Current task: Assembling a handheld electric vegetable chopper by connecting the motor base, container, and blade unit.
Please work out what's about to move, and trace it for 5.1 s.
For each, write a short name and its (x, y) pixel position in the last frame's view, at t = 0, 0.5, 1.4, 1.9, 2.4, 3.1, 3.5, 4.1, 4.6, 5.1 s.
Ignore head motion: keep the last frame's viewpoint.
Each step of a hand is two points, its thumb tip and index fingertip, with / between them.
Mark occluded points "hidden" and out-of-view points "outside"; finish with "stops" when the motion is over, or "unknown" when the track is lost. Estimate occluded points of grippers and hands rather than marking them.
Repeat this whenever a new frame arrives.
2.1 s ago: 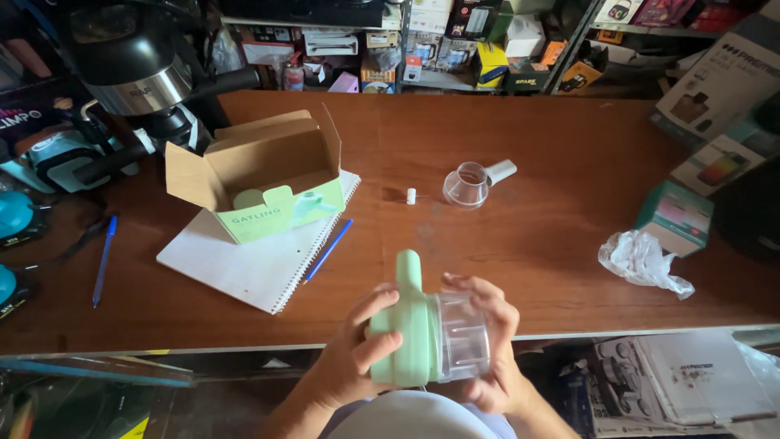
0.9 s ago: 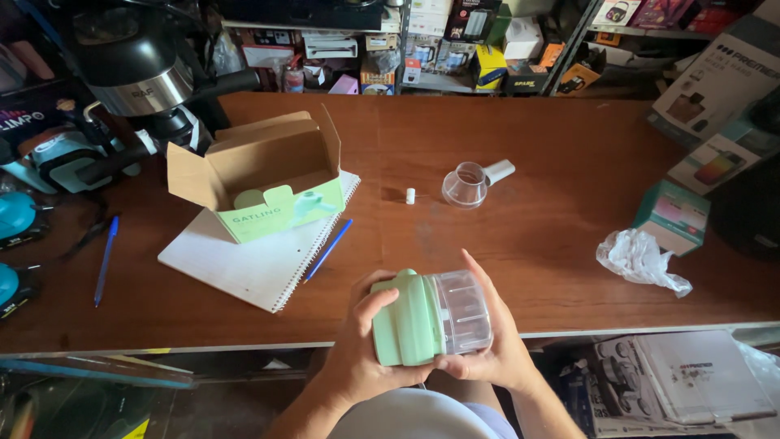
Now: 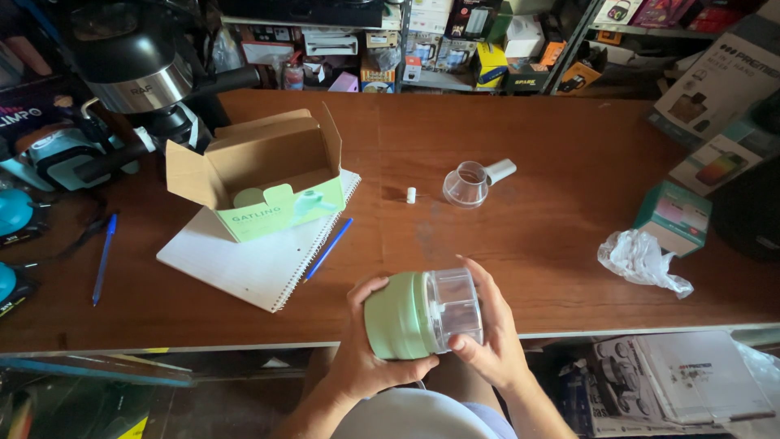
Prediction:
mint green chopper motor base: (397, 316) (404, 317) (400, 314) (394, 307) (389, 280) (379, 253) (370, 264) (375, 281) (378, 286) (386, 294)
clear plastic chopper container: (456, 309) (459, 312) (458, 307) (464, 306) (454, 279) (471, 245) (488, 243) (493, 230) stops
round metal blade disc: (431, 312) (436, 314) (434, 311) (440, 304) (432, 279) (441, 247) (415, 240) (417, 242) (467, 301) (452, 285)
left hand: (431, 366)/(384, 282) (432, 367)/(392, 281) (429, 359)/(389, 281) (424, 343)/(381, 277) (416, 308)/(377, 256) (377, 249)/(352, 229) (357, 262)/(347, 237) (353, 282)/(356, 247) (360, 294)/(367, 257) (366, 296)/(385, 259)
right hand: (454, 342)/(459, 260) (473, 331)/(469, 258) (451, 336)/(461, 262) (455, 340)/(482, 267) (449, 299)/(467, 237) (472, 238)/(486, 218) (467, 251)/(511, 212) (411, 285)/(415, 257) (462, 350)/(466, 314) (476, 282)/(484, 267)

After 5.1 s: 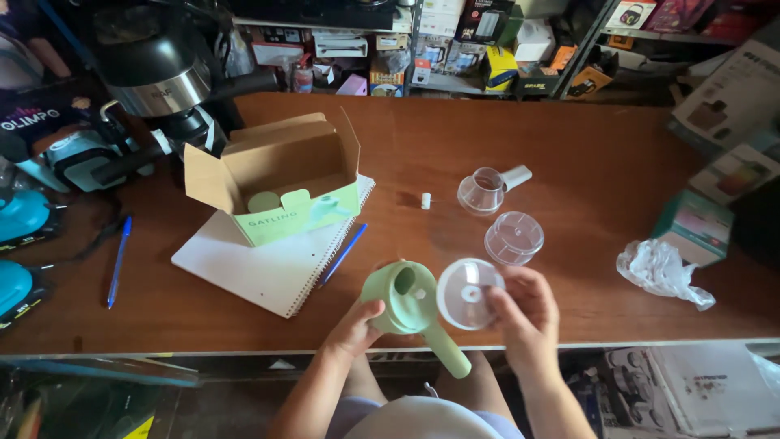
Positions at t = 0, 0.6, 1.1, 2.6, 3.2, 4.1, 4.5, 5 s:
mint green chopper motor base: (402, 301) (392, 310) (392, 316) (390, 316) (388, 313) (388, 311) (424, 288) (416, 302)
round metal blade disc: (470, 294) (416, 309) (413, 316) (412, 315) (413, 311) (418, 309) (449, 297) (420, 292)
left hand: (382, 303)/(400, 265) (371, 309)/(404, 273) (373, 314)/(413, 279) (375, 311)/(404, 296) (380, 313)/(399, 295) (406, 322)/(404, 278) (408, 317)/(416, 253) (395, 307)/(404, 281)
right hand: (494, 291)/(503, 275) (428, 299)/(435, 293) (417, 299)/(423, 292) (404, 370)/(424, 275) (397, 357)/(430, 266) (401, 359)/(438, 265) (419, 333)/(481, 259) (501, 258)/(539, 220)

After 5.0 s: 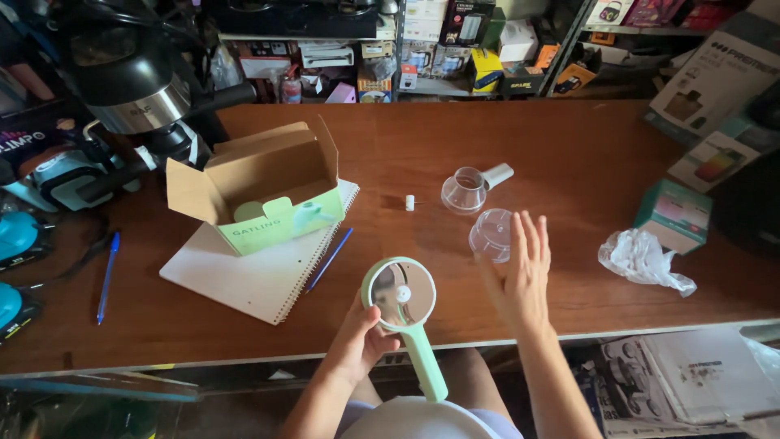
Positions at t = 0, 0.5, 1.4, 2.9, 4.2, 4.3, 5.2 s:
mint green chopper motor base: (400, 304) (411, 319) (393, 307) (398, 314) (399, 322) (398, 321) (397, 237)
clear plastic chopper container: (496, 235) (492, 239) (439, 315) (451, 325) (452, 315) (449, 313) (436, 228)
round metal blade disc: (402, 294) (420, 313) (425, 309) (433, 321) hidden hidden hidden
left hand: (379, 310)/(389, 284) (393, 332)/(402, 307) (401, 332)/(386, 292) (397, 330)/(391, 295) (405, 331)/(379, 275) (402, 325)/(380, 277) (407, 216)/(395, 194)
right hand: (481, 256)/(515, 217) (473, 242)/(501, 233) (429, 365)/(447, 293) (436, 373)/(461, 317) (468, 331)/(461, 270) (464, 323)/(460, 268) (440, 226)/(445, 188)

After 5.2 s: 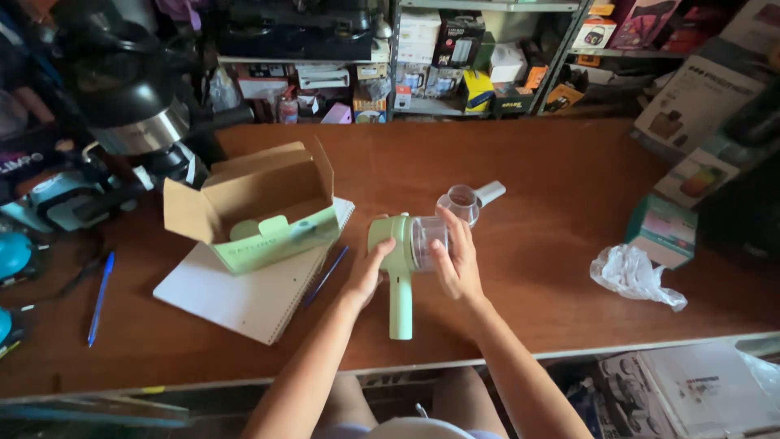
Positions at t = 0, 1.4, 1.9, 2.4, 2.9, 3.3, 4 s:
mint green chopper motor base: (392, 252) (371, 236) (375, 238) (375, 235) (372, 243) (374, 240) (372, 247)
clear plastic chopper container: (430, 243) (430, 237) (426, 226) stops
round metal blade disc: hidden (390, 224) (395, 226) (416, 216) (395, 219) (389, 224) (383, 227)
left hand: (402, 231)/(390, 210) (353, 215)/(383, 219) (367, 218)/(386, 225) (358, 214)/(386, 224) (355, 220)/(379, 222) (355, 205)/(380, 210) (353, 207)/(379, 212)
right hand: (434, 241)/(439, 204) (414, 253)/(426, 209) (397, 254)/(419, 197) (403, 243)/(420, 180) (383, 254)/(416, 213) (376, 259)/(406, 195) (377, 263)/(401, 188)

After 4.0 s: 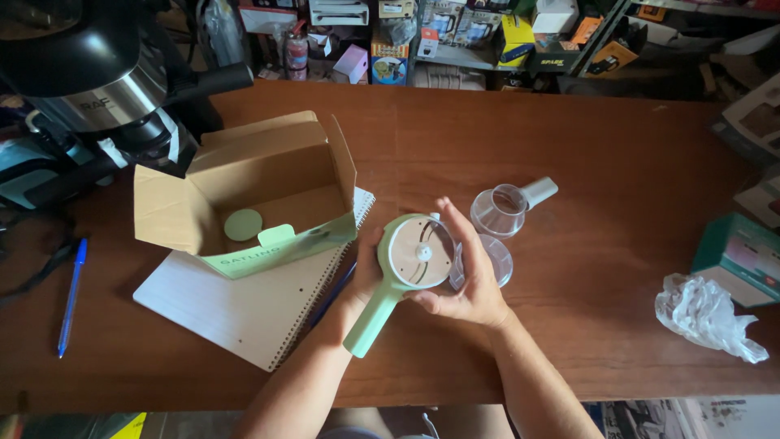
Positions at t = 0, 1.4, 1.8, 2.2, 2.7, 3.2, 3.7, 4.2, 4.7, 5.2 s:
mint green chopper motor base: (401, 262) (398, 256) (392, 247) (400, 257) (393, 249) (404, 261) (402, 257) (400, 249) (404, 256) (405, 261)
round metal blade disc: (423, 252) (422, 240) (405, 233) (419, 246) (409, 234) (429, 252) (430, 246) (424, 238) (435, 246) (431, 254)
left hand: (380, 210)/(413, 218) (376, 221)/(422, 218) (361, 221)/(410, 218) (377, 222)/(421, 220) (364, 222)/(407, 220) (391, 223)/(418, 219) (395, 212)/(410, 232) (381, 219)/(408, 230) (391, 226)/(418, 233) (390, 216)/(417, 221)
right hand: (411, 297)/(451, 203) (414, 285)/(404, 246) (422, 284)/(415, 254) (422, 283)/(430, 225) (416, 308)/(410, 263) (418, 289)/(432, 220) (413, 286)/(421, 247) (412, 275)/(420, 262) (413, 284)/(411, 247) (423, 299)/(427, 227)

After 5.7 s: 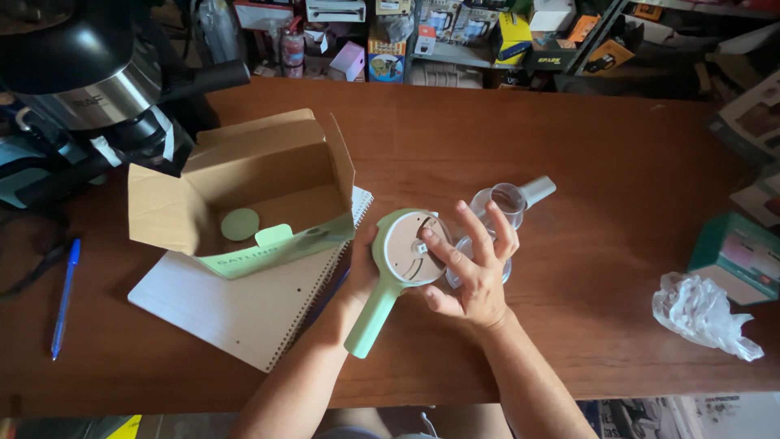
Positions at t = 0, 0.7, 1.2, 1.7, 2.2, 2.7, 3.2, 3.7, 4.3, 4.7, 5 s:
mint green chopper motor base: (399, 260) (393, 249) (393, 248) (392, 251) (389, 246) (404, 262) (404, 259) (403, 257) (397, 248) stops
round metal blade disc: (419, 249) (410, 235) (410, 234) (407, 237) (403, 233) (431, 255) (431, 253) (432, 251) (418, 237) stops
left hand: (377, 227)/(414, 211) (365, 224)/(405, 224) (361, 217)/(403, 215) (364, 221)/(407, 228) (367, 204)/(413, 222) (396, 213)/(416, 224) (390, 216)/(418, 233) (392, 221)/(423, 241) (371, 221)/(410, 222) stops
right hand: (420, 296)/(423, 236) (419, 304)/(419, 251) (417, 311)/(408, 266) (423, 286)/(446, 213) (439, 268)/(463, 224) (414, 296)/(460, 205) (412, 292)/(473, 206) (415, 286)/(471, 204) (443, 275)/(468, 227) (450, 301)/(461, 231) (460, 280)/(474, 215)

